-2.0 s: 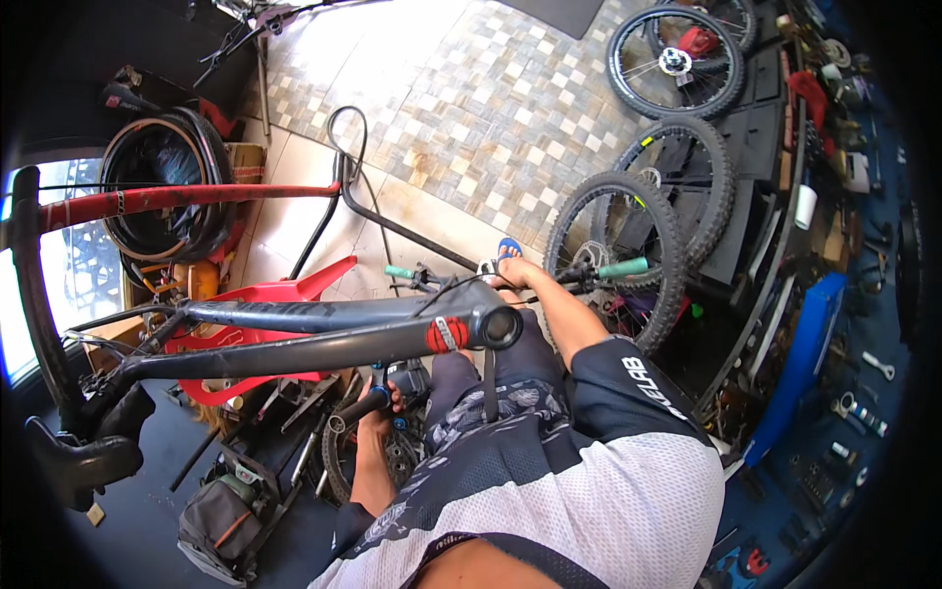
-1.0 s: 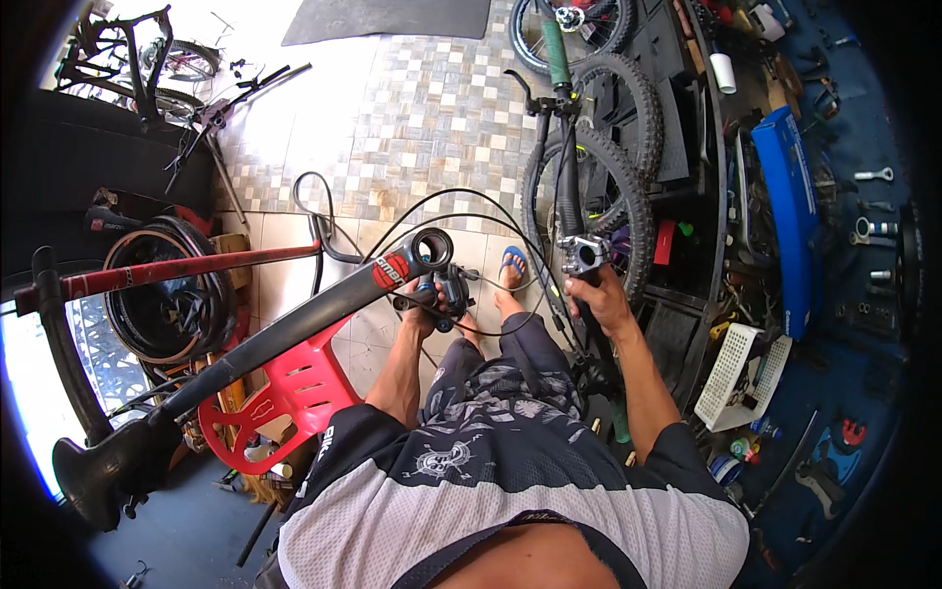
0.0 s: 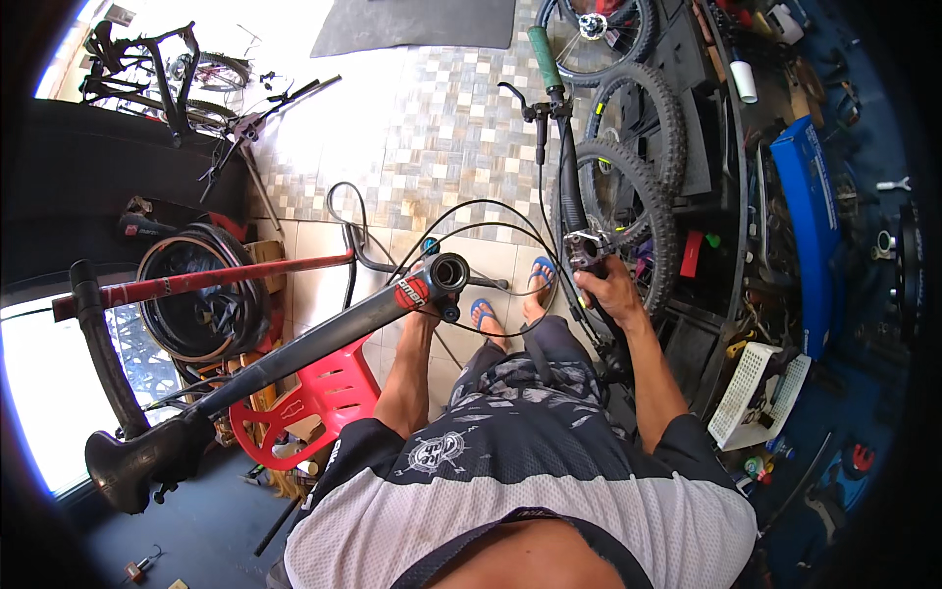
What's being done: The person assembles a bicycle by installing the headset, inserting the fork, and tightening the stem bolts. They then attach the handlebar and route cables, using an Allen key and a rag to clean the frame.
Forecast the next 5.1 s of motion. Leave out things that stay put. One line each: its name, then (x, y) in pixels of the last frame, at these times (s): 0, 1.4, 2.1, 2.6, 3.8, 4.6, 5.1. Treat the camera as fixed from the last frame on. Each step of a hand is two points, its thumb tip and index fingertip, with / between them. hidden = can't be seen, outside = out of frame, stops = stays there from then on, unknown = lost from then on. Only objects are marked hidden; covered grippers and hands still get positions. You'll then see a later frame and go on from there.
black suspension fork: (440, 286) (449, 277) (443, 268) (447, 260) (433, 251) (430, 254) (437, 258)
handlebar with green grips and silver stem: (584, 252) (590, 250) (550, 256) (524, 285) (510, 252) stops
dark gray rag: hidden hidden (784, 382) (784, 382) (793, 374) (836, 281) (836, 281)
left hand: (429, 265)/(440, 265) (431, 265)/(454, 256) (420, 251)/(445, 249) (425, 229)/(440, 232) (399, 218)/(415, 212) (390, 227)/(407, 223) (400, 220)/(416, 218)
right hand: (575, 275)/(572, 268) (581, 268)/(583, 263) (543, 279)/(543, 272) (541, 295)/(542, 284) (835, 369)/(825, 365) (813, 353)/(818, 347) (762, 414)/(763, 413)

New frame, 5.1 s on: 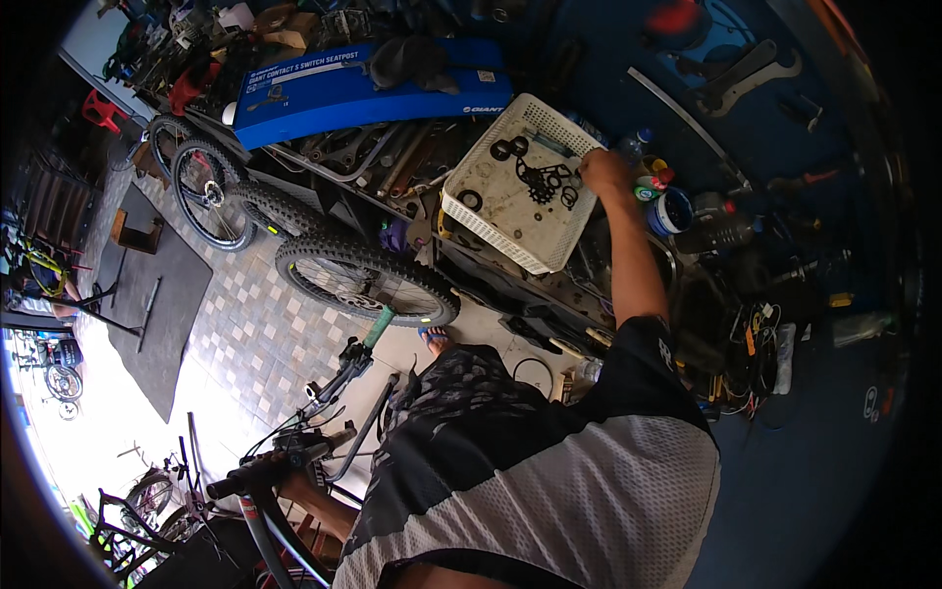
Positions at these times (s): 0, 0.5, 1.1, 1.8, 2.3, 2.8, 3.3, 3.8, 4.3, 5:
thin silver headset ring: hidden (571, 139) (220, 468) (224, 482) (227, 475) hidden hidden hidden hidden hidden
black headset top cover: (469, 199) (469, 199) (469, 199) (469, 199) (469, 199) (469, 199) (469, 199) (469, 199) (477, 194) (302, 328)
left hand: (261, 464)/(261, 454) (263, 465)/(263, 457) (264, 453)/(270, 441) (269, 450)/(274, 438) (266, 444)/(273, 436) (271, 445)/(278, 440) (260, 465)/(263, 456) (262, 467)/(262, 457) (259, 464)/(262, 452) (265, 450)/(277, 444)
right hand: (585, 169)/(585, 166) (568, 145)/(569, 144) (234, 467)/(207, 463) (233, 484)/(215, 478) (238, 476)/(219, 471) (278, 468)/(229, 427) (504, 162)/(509, 148) (474, 206)/(481, 182) (473, 204)/(485, 187) (326, 290)/(320, 270)

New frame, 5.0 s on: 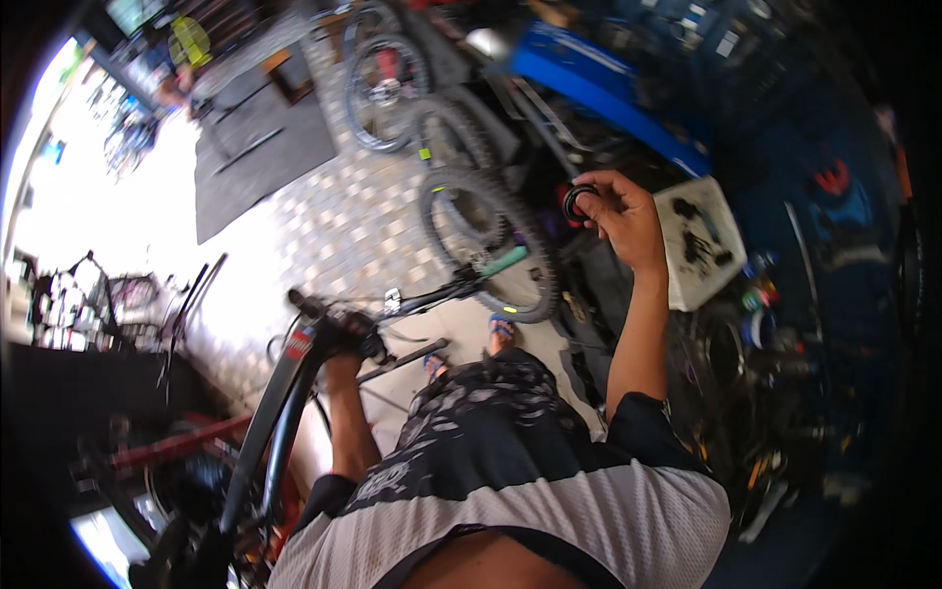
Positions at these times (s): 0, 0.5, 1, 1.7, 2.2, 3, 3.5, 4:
black headset top cover: (580, 203) (305, 296) (303, 296) (296, 298) (297, 297) (305, 296) (301, 298) (314, 311)
left hand: (319, 316)/(336, 318) (340, 305)/(347, 308) (337, 307)/(347, 311) (338, 305)/(347, 310) (336, 304)/(346, 304) (339, 305)/(345, 310) (333, 304)/(344, 307) (330, 302)/(340, 302)
right hand: (575, 200)/(573, 185) (296, 284)/(298, 280) (292, 284)/(297, 287) (301, 306)/(292, 272) (316, 312)/(297, 285) (309, 281)/(303, 277) (305, 288)/(301, 277) (321, 329)/(315, 289)

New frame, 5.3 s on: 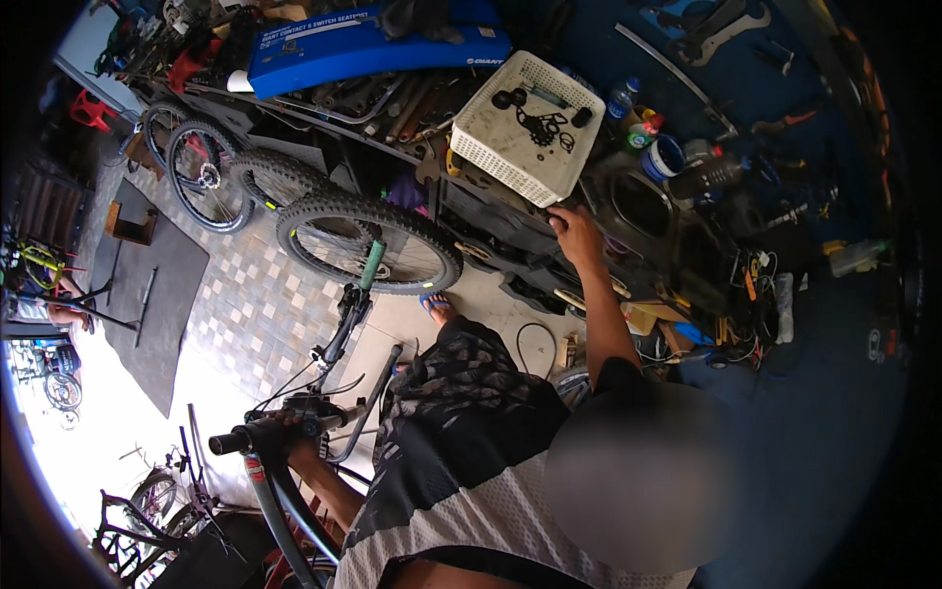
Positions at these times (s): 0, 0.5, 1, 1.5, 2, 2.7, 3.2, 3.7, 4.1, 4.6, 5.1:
thick black headset spacer: (556, 219) (590, 185) (484, 187) (338, 278) (221, 393) (231, 428) hidden hidden hidden hidden hidden
white plastic parts basket: (527, 127) (527, 127) (527, 127) (527, 127) (527, 127) (527, 127) (527, 127) (527, 127) (527, 123) (538, 103) (543, 107)
left hand: (261, 427)/(267, 418) (263, 425)/(269, 415) (267, 424)/(272, 411) (270, 420)/(277, 408) (278, 404)/(286, 400) (273, 403)/(283, 400) (276, 407)/(287, 404) (262, 421)/(270, 414) stops
right hand: (554, 221)/(555, 211) (587, 179)/(588, 180) (513, 181)/(468, 159) (366, 301)/(318, 241) (252, 398)/(200, 384) (250, 427)/(206, 427) (305, 375)/(253, 347) (499, 218)/(505, 188) (546, 191)/(552, 175) (582, 138)/(593, 124) (588, 144)/(597, 129)

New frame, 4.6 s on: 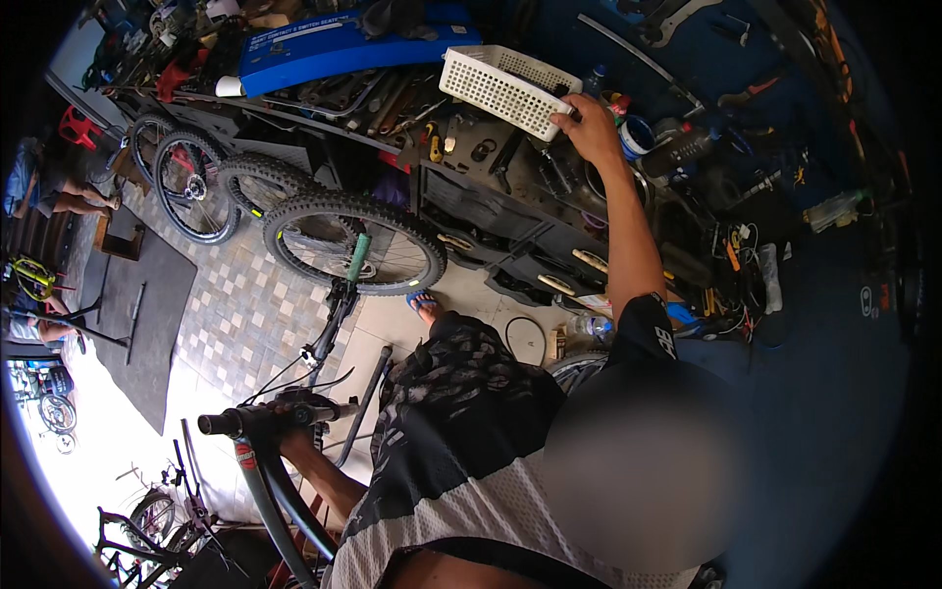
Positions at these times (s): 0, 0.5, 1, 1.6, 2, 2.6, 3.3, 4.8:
thin black headset spacer: hidden hidden hidden hidden (504, 154) (491, 158) (361, 224) hidden
white plastic parts basket: (509, 90) (514, 94) (512, 95) (519, 99) (490, 108) stops
left hand: (253, 419)/(260, 410) (255, 419)/(261, 408) (255, 418)/(264, 409) (255, 418)/(262, 406) (259, 420)/(263, 408) (261, 423)/(266, 410) (263, 415)/(270, 406) (272, 396)/(281, 395)
right hand: (552, 117)/(561, 104) (558, 124)/(566, 110) (558, 124)/(565, 109) (564, 127)/(540, 142) (496, 154)/(503, 142) (483, 162)/(489, 163) (374, 235)/(363, 217) (285, 343)/(276, 307)

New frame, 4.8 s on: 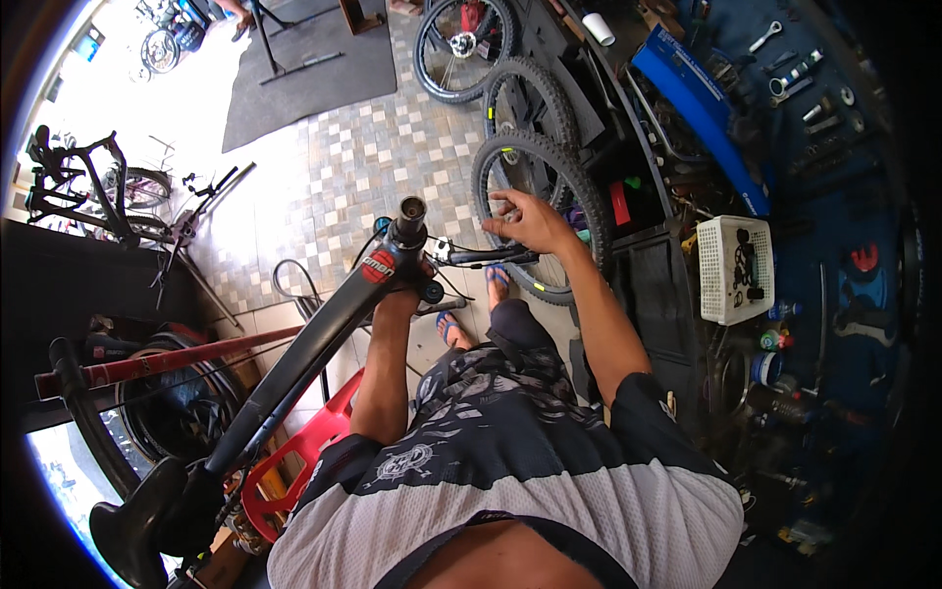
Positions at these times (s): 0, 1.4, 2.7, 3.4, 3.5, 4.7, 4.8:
black suspension fork: (414, 269) (412, 268) (426, 254) (424, 270) stops
handlebar with green grips and silver stem: (446, 253) (559, 106) (430, 179) (430, 194) (430, 193) (414, 193) (415, 197)
left hand: (403, 243)/(409, 251) (399, 247)/(407, 250) (425, 240)/(426, 241) (391, 241)/(421, 250) (391, 241)/(421, 248) (384, 238)/(421, 242) (382, 243)/(416, 242)
right hand: (481, 229)/(494, 197) (538, 138)/(532, 133) (476, 216)/(448, 125) (480, 229)/(452, 140) (479, 228)/(452, 139) (471, 222)/(423, 150) (467, 226)/(424, 151)

